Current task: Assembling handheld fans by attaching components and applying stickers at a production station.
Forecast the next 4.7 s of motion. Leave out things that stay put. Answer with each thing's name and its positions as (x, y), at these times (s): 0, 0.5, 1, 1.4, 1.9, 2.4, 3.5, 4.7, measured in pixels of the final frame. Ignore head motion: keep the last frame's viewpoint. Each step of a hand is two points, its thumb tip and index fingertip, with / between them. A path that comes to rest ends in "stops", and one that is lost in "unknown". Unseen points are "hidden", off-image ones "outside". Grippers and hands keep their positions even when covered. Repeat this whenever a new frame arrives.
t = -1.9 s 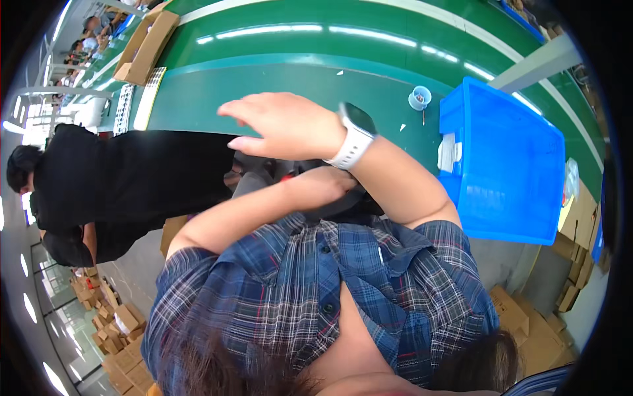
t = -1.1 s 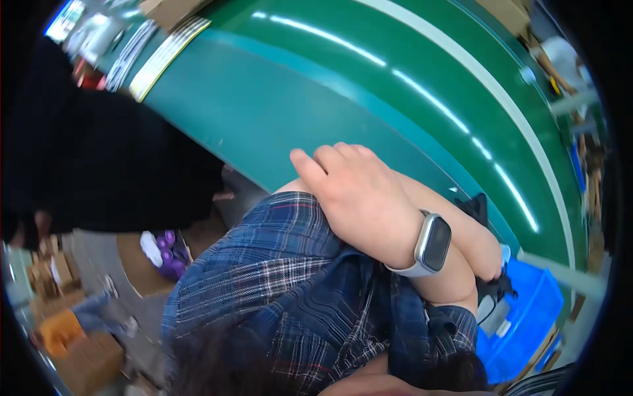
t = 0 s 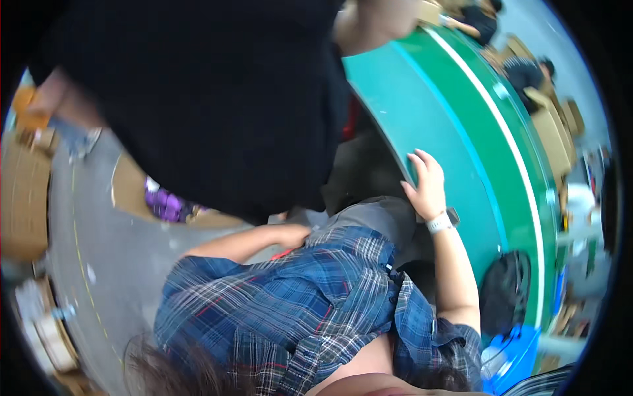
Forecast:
stack of yellow sheets with round stickers: (363, 21) (363, 21) (363, 21) (363, 21) (363, 21) (363, 21) (362, 19) (431, 98)
left hand: (303, 244)/(306, 240) (386, 220)/(386, 214) (384, 228)/(391, 209) (385, 228)/(391, 209) (380, 226)/(386, 201) (392, 224)/(400, 206) (285, 38)/(292, 35) (368, 103)/(375, 102)
right hand: (408, 181)/(414, 156) (465, 169)/(466, 149) (579, 277)/(575, 280) (573, 291)/(575, 288) (431, 178)/(432, 173) (413, 181)/(411, 175) (417, 190)/(413, 188) (434, 162)/(429, 155)

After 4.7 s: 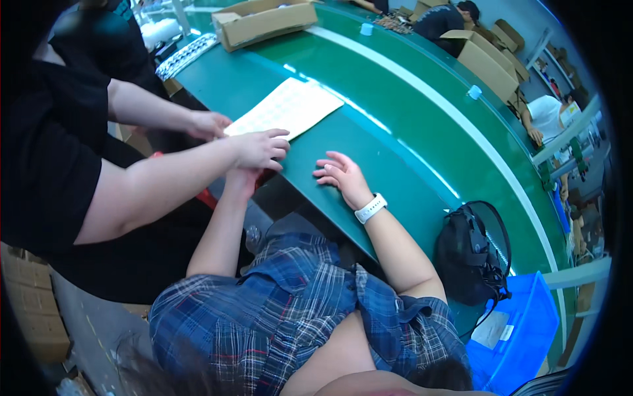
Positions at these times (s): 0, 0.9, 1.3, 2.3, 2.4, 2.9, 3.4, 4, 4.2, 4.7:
stack of yellow sheets with round stickers: (284, 115) (321, 148) (319, 151) (378, 150) (389, 142) (440, 155) (459, 170) (438, 174) (440, 171) (442, 188)
left hand: (248, 144)/(258, 138) (264, 181)/(265, 177) (270, 180)/(259, 169) (304, 176)/(302, 155) (316, 159)/(316, 138) (343, 111)/(351, 96) (388, 122)/(381, 90) (369, 135)/(360, 94) (368, 132)/(356, 91) (342, 118)/(326, 87)
right hand: (331, 164)/(326, 159) (331, 170)/(325, 163) (329, 174)/(325, 163) (388, 156)/(391, 134) (393, 162)/(398, 136) (412, 172)/(416, 157) (428, 205)/(452, 178) (391, 194)/(410, 164) (394, 187)/(417, 158) (410, 211)/(418, 180)

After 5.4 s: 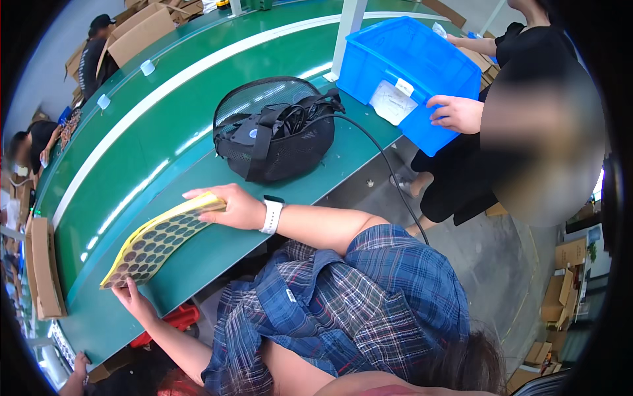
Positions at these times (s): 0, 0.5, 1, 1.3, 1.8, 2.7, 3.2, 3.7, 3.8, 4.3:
stack of yellow sheets with round stickers: (158, 240) (157, 231) (158, 231) (158, 233) (157, 231) (165, 222) (195, 231) (192, 225) (190, 224) (195, 226)
left hand: (129, 278)/(115, 270) (134, 267)/(111, 268) (133, 266)/(111, 268) (133, 266)/(111, 268) (134, 264)/(112, 264) (141, 258)/(110, 261) (154, 201)/(146, 171) (152, 189)/(149, 163) (152, 188)/(148, 164) (158, 183)/(147, 178)
right hand: (204, 219)/(192, 199) (200, 215)/(196, 202) (199, 216)/(198, 207) (200, 217)/(197, 207) (203, 212)/(200, 204) (220, 206)/(211, 193) (232, 276)/(245, 293) (220, 266)/(226, 290) stops

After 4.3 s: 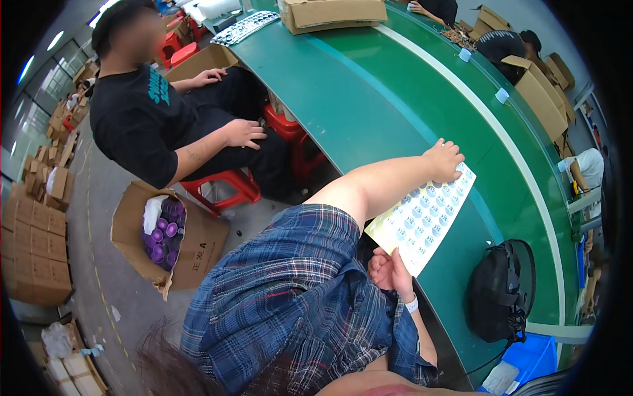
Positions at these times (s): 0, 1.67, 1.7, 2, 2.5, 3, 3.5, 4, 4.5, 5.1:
stack of yellow sheets with round stickers: (423, 216) (414, 217) (406, 211) (405, 204) (419, 205) stops
large cardboard box of purple fans: (166, 236) (166, 236) (166, 236) (166, 236) (166, 236) (164, 240) (172, 243) (195, 250) (200, 249) (207, 242)
left hand: (457, 177)/(458, 161) (451, 183)/(455, 176) (448, 179)/(452, 168) (455, 174)/(465, 161) (266, 184)/(287, 185) (197, 268)/(191, 269) (220, 269)/(216, 270) (262, 272)/(259, 271) (237, 239)/(240, 246) (250, 231)/(263, 235)
right hand: (398, 247)/(375, 252) (362, 262)/(354, 258) (354, 263)/(347, 259) (352, 278)/(347, 265) (397, 278)/(388, 247) (330, 260)/(318, 224) (367, 260)/(355, 225) (364, 262)/(353, 228) (367, 263)/(356, 234) (376, 268)/(364, 238)

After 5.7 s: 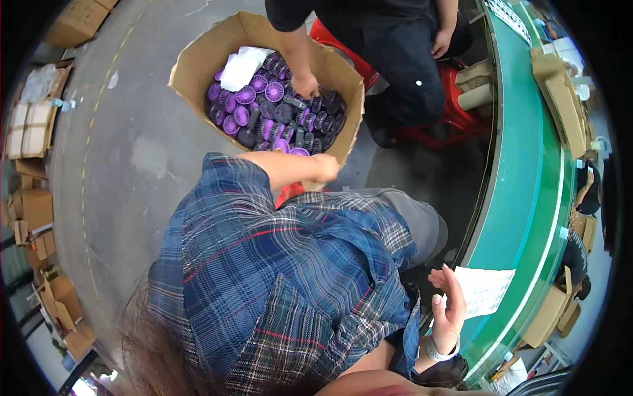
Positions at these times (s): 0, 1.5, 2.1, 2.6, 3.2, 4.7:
bunch of white cloths: (243, 67) (245, 74) (229, 83) (232, 75) (222, 92) (379, 116)
left hand: (330, 180)/(324, 176) (248, 101)/(228, 95) (219, 98)/(209, 100) (246, 95)/(241, 75) (221, 97)/(220, 94) (338, 146)/(343, 140)
right hand: (434, 297)/(446, 266) (515, 259)/(489, 265) (494, 314)/(497, 228) (510, 313)/(495, 308) (489, 320)/(491, 313) (405, 178)/(404, 174)

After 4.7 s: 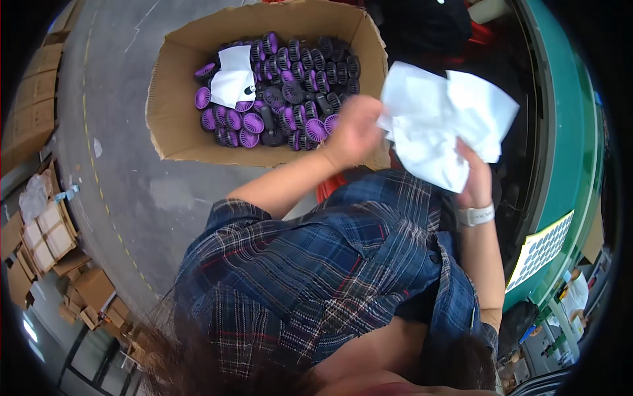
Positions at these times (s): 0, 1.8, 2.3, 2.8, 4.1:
black mesh bag: (517, 327) (517, 327) (517, 327) (517, 327) (494, 305)
bunch of white cloths: (443, 124) hidden (543, 353) (539, 267) (537, 262)
smaller bunch of white cloths: (233, 77) (418, 98) (552, 351) (562, 276) (559, 305)
left hand: (371, 123)/(373, 113) (341, 68)/(354, 53) (572, 286)/(571, 288) (567, 251)/(558, 250) (557, 265)/(553, 260)

